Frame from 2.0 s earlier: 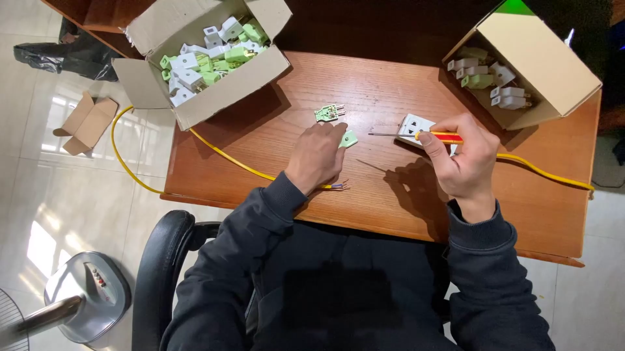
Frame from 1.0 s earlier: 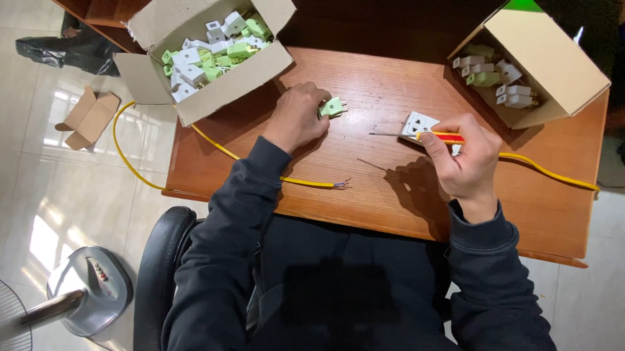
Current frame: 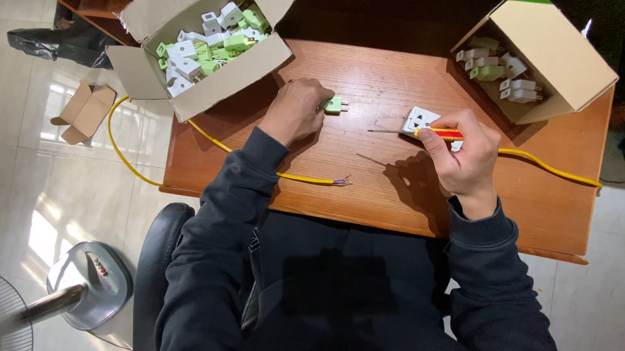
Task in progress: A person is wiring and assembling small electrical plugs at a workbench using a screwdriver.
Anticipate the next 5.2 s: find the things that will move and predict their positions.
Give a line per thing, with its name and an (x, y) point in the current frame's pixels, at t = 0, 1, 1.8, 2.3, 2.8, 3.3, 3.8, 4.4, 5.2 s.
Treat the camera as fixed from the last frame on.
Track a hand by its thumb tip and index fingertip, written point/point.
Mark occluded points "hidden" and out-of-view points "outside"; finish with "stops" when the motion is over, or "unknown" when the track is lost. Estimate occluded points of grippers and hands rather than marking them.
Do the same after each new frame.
yellow and red screwdriver: (417, 133) (371, 136) (369, 110) (369, 110) (369, 110) (369, 110) (369, 110) (354, 127) (340, 115)
green two-pin plug: (334, 105) (331, 104) (336, 131) (335, 133) (347, 135) (343, 126) (340, 121) (331, 110) (330, 112)
left hand: (317, 113)/(323, 108) (332, 108)/(335, 97) (341, 145)/(337, 127) (339, 137)/(338, 123) (345, 139)/(342, 125) (346, 133)/(339, 120) (347, 133)/(341, 120) (333, 119)/(330, 113) (334, 125)/(327, 117)
right hand: (422, 126)/(434, 126) (377, 139)/(378, 128) (347, 131)/(350, 129) (345, 131)/(347, 129) (349, 131)/(342, 133) (347, 125)/(344, 123) (348, 121)/(350, 113) (362, 158)/(364, 140) (400, 129)/(392, 121)

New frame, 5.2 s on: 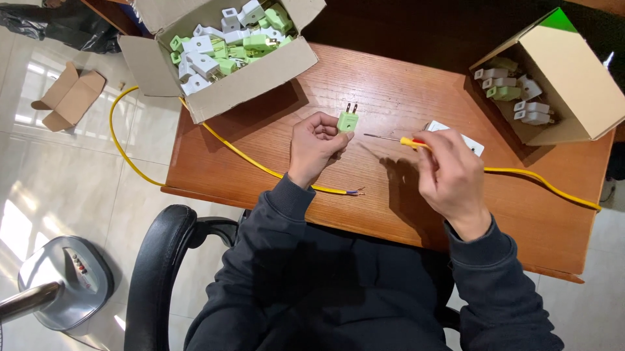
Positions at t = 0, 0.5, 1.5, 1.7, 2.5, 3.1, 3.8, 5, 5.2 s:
yellow and red screwdriver: (405, 141) (394, 149) (389, 157) stops
right hand: (423, 146)/(415, 137) (404, 157)/(402, 145) (393, 167)/(400, 158) (390, 165)/(406, 158) (386, 165)/(408, 157) (385, 169)/(407, 165) (386, 168)/(410, 160) (386, 162)/(407, 153) (379, 165)/(407, 145)

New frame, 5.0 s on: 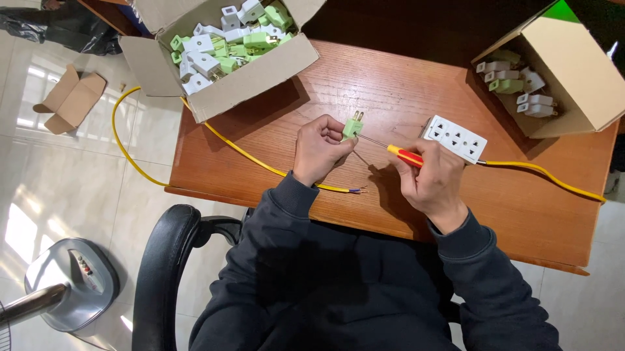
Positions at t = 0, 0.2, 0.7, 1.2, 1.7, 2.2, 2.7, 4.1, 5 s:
yellow and red screwdriver: (393, 149) (393, 149) (393, 148) (392, 149) (393, 147) (392, 150) (390, 152) (386, 136) (386, 136)
green two-pin plug: (353, 128) (352, 128) (354, 129) (352, 128) (352, 129) (354, 130) (353, 130) (374, 140) (516, 112)
left hand: (353, 143)/(347, 133) (353, 143)/(346, 132) (356, 145)/(348, 134) (356, 143)/(348, 134) (354, 144)/(346, 134) (356, 146)/(348, 134) (354, 146)/(348, 136) (371, 143)/(375, 128) (373, 148)/(375, 138)
right hand: (389, 158)/(409, 148) (381, 161)/(410, 140) (390, 157)/(413, 148) (386, 159)/(411, 143) (393, 157)/(408, 147) (388, 160)/(406, 152) (387, 162)/(401, 151) (380, 150)/(393, 123) (525, 118)/(530, 126)

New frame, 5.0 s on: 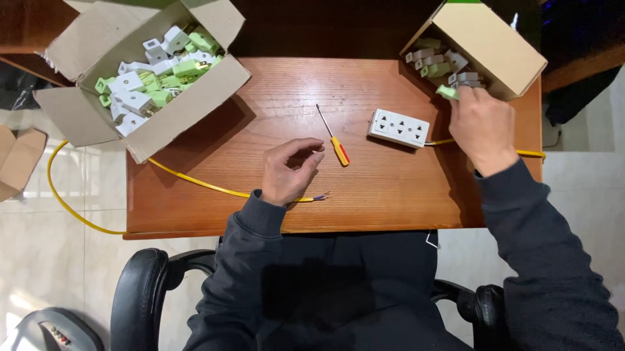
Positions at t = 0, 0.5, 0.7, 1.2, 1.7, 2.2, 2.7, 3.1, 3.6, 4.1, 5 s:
green two-pin plug: (447, 93) (446, 54) (444, 43) (441, 45) (449, 44) (449, 51) (455, 57) stops
left hand: (323, 153)/(322, 143) (323, 155)/(322, 145) (324, 156)/(323, 146) (324, 156)/(324, 145) (325, 156)/(325, 146) (325, 157)/(325, 146) (326, 157)/(326, 147) (323, 155)/(324, 144) (324, 156)/(326, 145) (321, 164)/(322, 154) (145, 100)/(143, 88)
right hand: (456, 97)/(462, 103) (457, 62)/(457, 79) (455, 72)/(453, 87) (446, 54)/(455, 48) (455, 54)/(460, 87) (465, 71)/(461, 91) (454, 111)/(435, 101) (438, 96)/(424, 82) (434, 103)/(426, 92) (396, 180)/(402, 183) (352, 209)/(374, 209)

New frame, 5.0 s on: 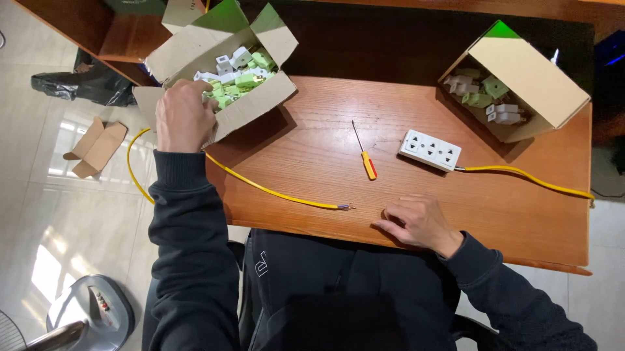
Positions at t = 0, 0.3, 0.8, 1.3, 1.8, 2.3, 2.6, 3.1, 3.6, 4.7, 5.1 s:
yellow and red screwdriver: (364, 154) (364, 154) (364, 154) (363, 165) (370, 175) (367, 181) stops
white two-pin plug: hidden hidden (325, 160) (332, 156) (335, 156) (336, 156) (333, 154) (337, 156) stops
left hand: (210, 103)/(210, 93) (210, 86)/(205, 105) (323, 165)/(337, 153) (333, 161)/(333, 157) (341, 166)/(337, 157) (338, 165)/(335, 150) (336, 163)/(332, 139) (341, 168)/(335, 142) stops
right hand: (373, 220)/(396, 223) (373, 218)/(392, 222) (370, 207)/(375, 197) (363, 188)/(362, 173) (371, 187)/(370, 183) (380, 184)/(366, 175) (376, 183)/(365, 175) (375, 185)/(366, 178) (366, 187)/(366, 180) stops

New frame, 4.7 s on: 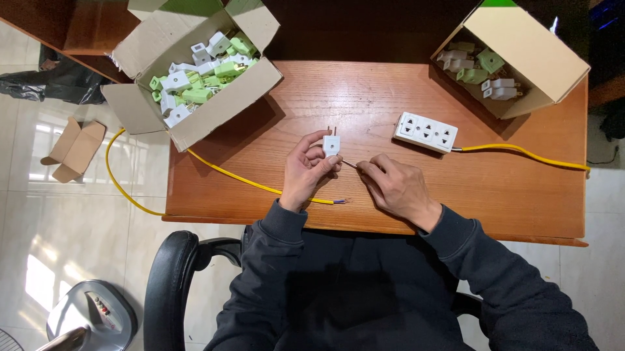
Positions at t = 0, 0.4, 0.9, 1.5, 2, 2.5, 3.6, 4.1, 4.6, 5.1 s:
yellow and red screwdriver: (361, 170) (362, 170) (362, 170) (375, 177) (378, 169) stops
white two-pin plug: (331, 145) (331, 145) (332, 146) (330, 149) (337, 151) (343, 156) stops
left hand: (338, 158)/(328, 130) (337, 158)/(328, 131) (339, 160)/(330, 131) (340, 160)/(332, 151) (342, 162)/(335, 153) (348, 168)/(339, 159) stops
right hand: (362, 177)/(361, 169) (362, 177)/(360, 169) (361, 177)/(360, 169) (373, 179)/(372, 173) (375, 171)/(375, 173) (378, 174)/(384, 167) (378, 173)/(376, 159) (376, 179)/(375, 145) (375, 173)/(373, 148) (383, 170)/(373, 150)

